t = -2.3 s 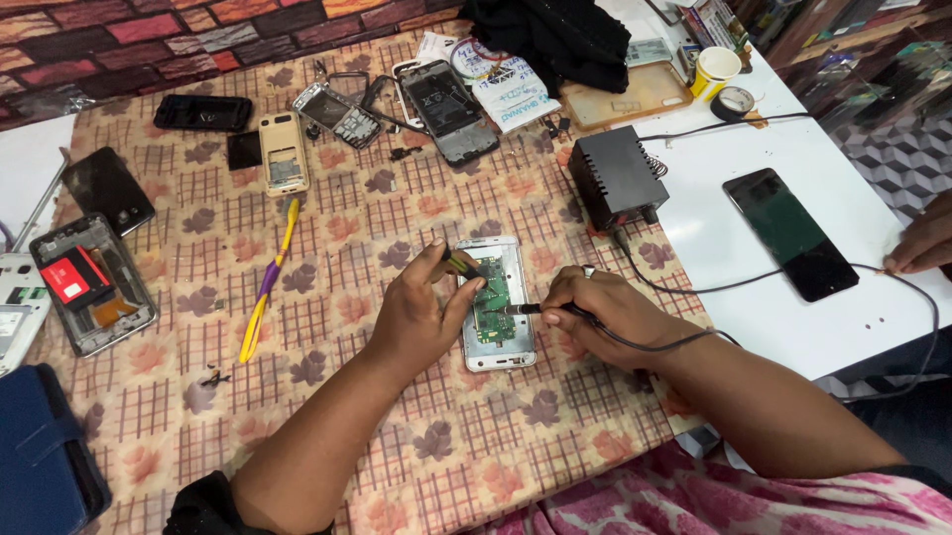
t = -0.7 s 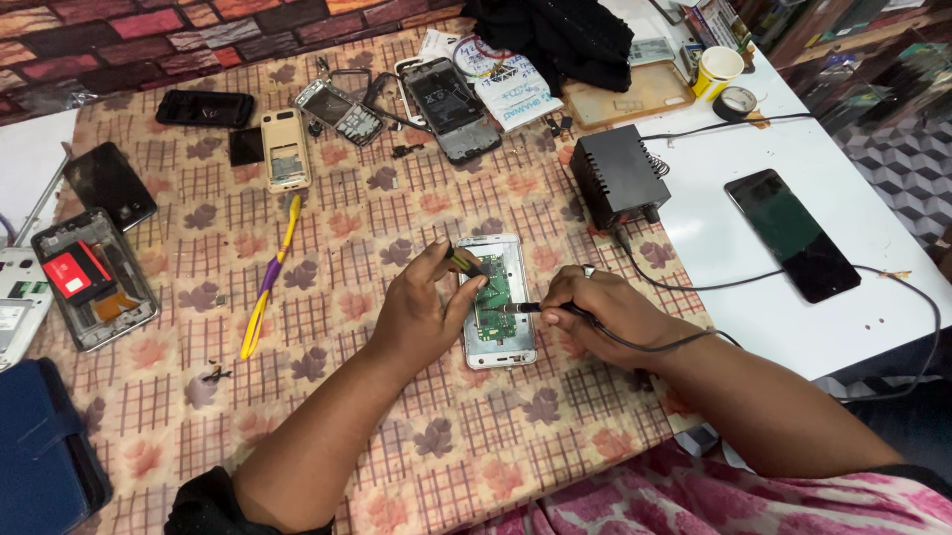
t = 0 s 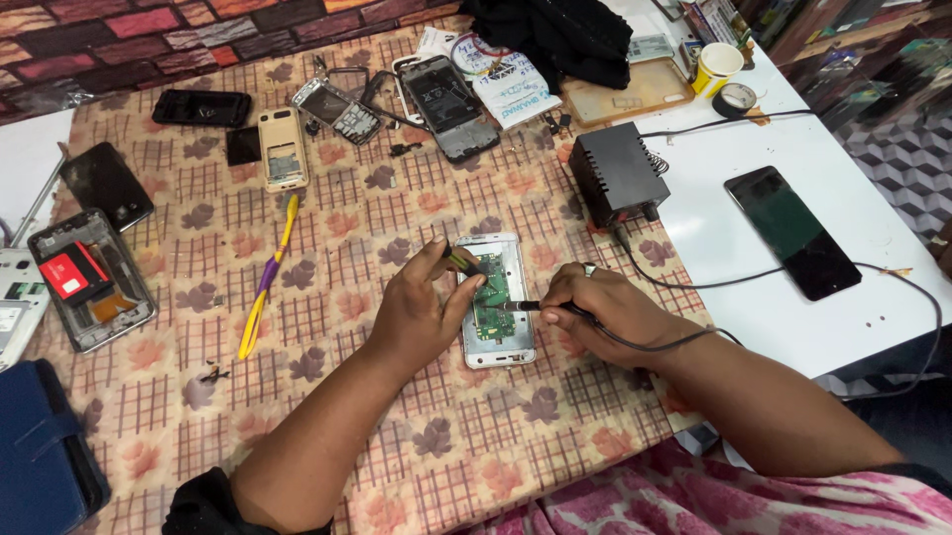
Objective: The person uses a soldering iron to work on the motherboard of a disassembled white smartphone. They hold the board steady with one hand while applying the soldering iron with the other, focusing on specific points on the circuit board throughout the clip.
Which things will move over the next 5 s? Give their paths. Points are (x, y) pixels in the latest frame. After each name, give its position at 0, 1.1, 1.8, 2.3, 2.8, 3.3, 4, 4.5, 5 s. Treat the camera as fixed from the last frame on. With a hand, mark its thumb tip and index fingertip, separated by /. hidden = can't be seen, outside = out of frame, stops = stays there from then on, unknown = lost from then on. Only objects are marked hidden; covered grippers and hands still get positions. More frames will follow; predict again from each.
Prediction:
left hand: (477, 282)/(443, 239) (476, 282)/(444, 239) (475, 281)/(444, 240) (474, 282)/(442, 240) (474, 283)/(457, 257) (470, 278)/(443, 247) (472, 278)/(456, 255) stops

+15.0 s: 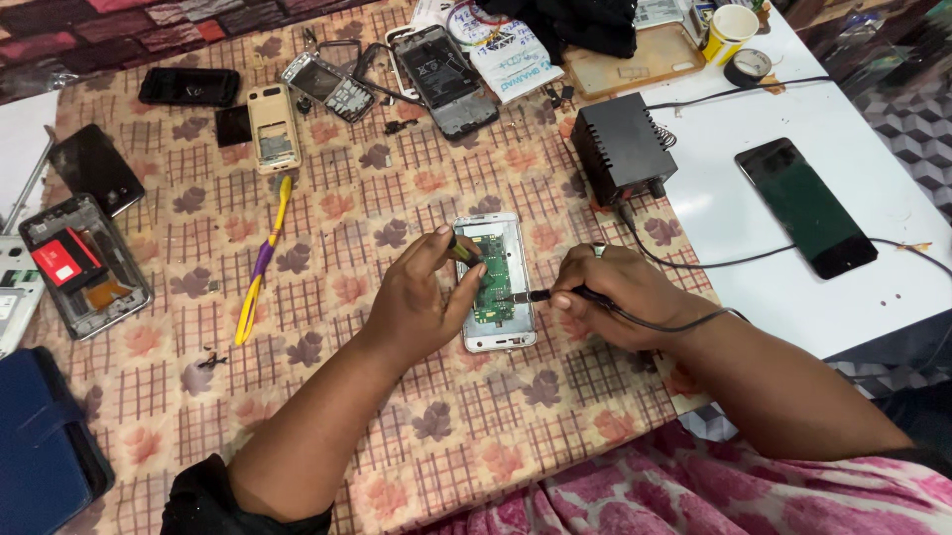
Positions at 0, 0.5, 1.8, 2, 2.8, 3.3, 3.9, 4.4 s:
right hand: (556, 304)/(564, 298) (552, 312)/(560, 307) (549, 315)/(553, 304) (548, 316)/(554, 303) stops

